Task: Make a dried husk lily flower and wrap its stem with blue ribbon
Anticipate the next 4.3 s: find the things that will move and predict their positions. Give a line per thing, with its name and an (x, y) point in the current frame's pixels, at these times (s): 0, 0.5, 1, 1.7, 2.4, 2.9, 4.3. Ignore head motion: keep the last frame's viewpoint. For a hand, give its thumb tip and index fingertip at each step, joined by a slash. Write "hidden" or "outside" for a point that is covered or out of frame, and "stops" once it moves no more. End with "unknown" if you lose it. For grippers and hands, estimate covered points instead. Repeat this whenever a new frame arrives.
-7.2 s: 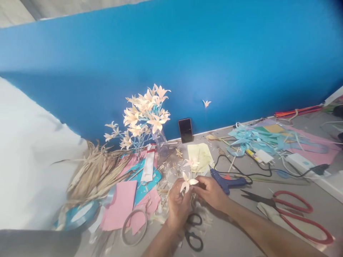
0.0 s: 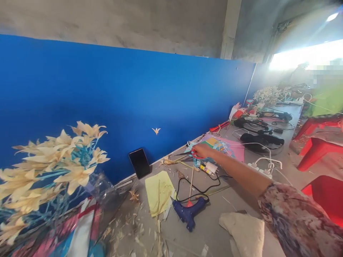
large red-handled scissors: (193, 153) (211, 145) (229, 199) outside outside (232, 251) (226, 193)
short light blue ribbon piece: (191, 148) (197, 154) (201, 209) (189, 225) (202, 215) (204, 213) (202, 205)
long light blue ribbon strip: (217, 152) (207, 161) (212, 183) (205, 192) (211, 188) (214, 186) hidden
right hand: (191, 153)/(191, 150) (208, 156)/(209, 152) (224, 209)/(218, 201) (222, 237)/outside (230, 237)/outside (244, 233)/outside (222, 195)/(229, 197)

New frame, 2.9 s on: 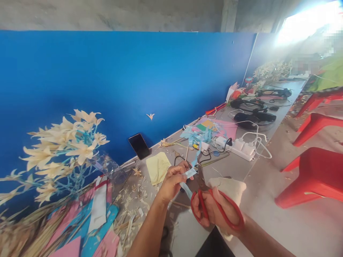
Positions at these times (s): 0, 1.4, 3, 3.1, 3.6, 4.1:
single husk lily on wire stem: (151, 116) (151, 116) (141, 111) (136, 150) (121, 226) (104, 205)
large red-handled scissors: (207, 196) (212, 164) (223, 162) stops
short light blue ribbon piece: (188, 175) (185, 168) hidden (131, 204) (127, 233) (112, 208)
long light blue ribbon strip: (197, 156) hidden hidden (189, 187) stops
left hand: (187, 179)/(182, 183) (184, 171)/(183, 177) unknown
right hand: (215, 184)/(197, 208) (208, 165)/(215, 166) (153, 147)/(155, 151) (153, 191)/(157, 196) outside (114, 235)/(126, 233)

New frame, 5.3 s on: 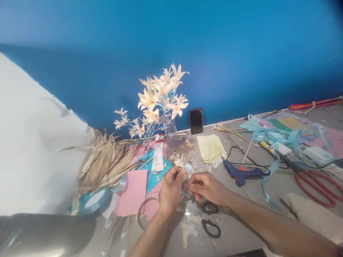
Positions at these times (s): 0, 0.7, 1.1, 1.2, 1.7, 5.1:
single husk lily on wire stem: (180, 163) (178, 166) (181, 166) (181, 166) (186, 161) (219, 169)
left hand: (185, 170)/(183, 177) (185, 174)/(182, 182) (185, 174)/(182, 183) (185, 174)/(183, 181) (191, 174)/(187, 182) (195, 179)/(188, 187)

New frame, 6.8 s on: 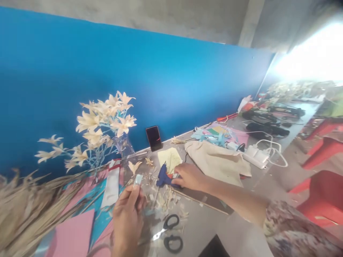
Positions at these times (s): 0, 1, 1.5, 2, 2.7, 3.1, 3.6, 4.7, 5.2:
single husk lily on wire stem: (134, 168) (138, 169) (138, 169) (136, 169) (142, 169) (148, 168) (144, 170) (141, 176) (140, 169)
short light blue ribbon piece: (138, 180) (142, 180) (142, 181) (139, 180) (145, 179) (150, 179) (147, 182) (147, 181) (145, 177)
beige cloth: (219, 162) (223, 169) (279, 161) (226, 183) (214, 180) stops
dark blue hot glue gun: hidden (167, 179) (167, 179) (167, 179) (167, 179) (167, 179) (165, 180) (166, 173) (170, 161)
left hand: (141, 184)/(139, 192) (144, 184)/(142, 193) (144, 184)/(142, 191) (143, 184)/(140, 190) (147, 183)/(144, 190) (153, 184)/(148, 190) (148, 184)/(146, 193) (147, 180)/(144, 192) (145, 176)/(145, 190)

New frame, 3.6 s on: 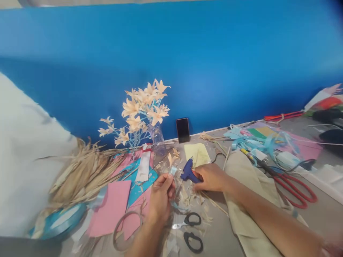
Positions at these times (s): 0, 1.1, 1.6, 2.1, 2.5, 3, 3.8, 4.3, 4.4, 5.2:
single husk lily on wire stem: (171, 160) (168, 164) (168, 158) (167, 159) (155, 162) (158, 164) (153, 161) (157, 164) (159, 164) (156, 165)
short light blue ribbon piece: (173, 172) (173, 171) (172, 167) (180, 165) (169, 165) (176, 169) (164, 165) (173, 168) (173, 169) (170, 170)
dark blue hot glue gun: (190, 173) (191, 166) (198, 156) (197, 161) (197, 165) (193, 173) (192, 179) (192, 178) (192, 179) (204, 153)
left hand: (174, 175)/(172, 182) (174, 170)/(169, 179) (172, 167)/(171, 179) (185, 162)/(184, 166) (180, 166)/(175, 169) (182, 169)/(179, 177) (173, 166)/(169, 175) (180, 168)/(178, 177) (182, 171)/(180, 176) (174, 176)/(171, 177)
right hand: (194, 186)/(201, 178) (198, 174)/(194, 165) (196, 168)/(197, 161) unknown

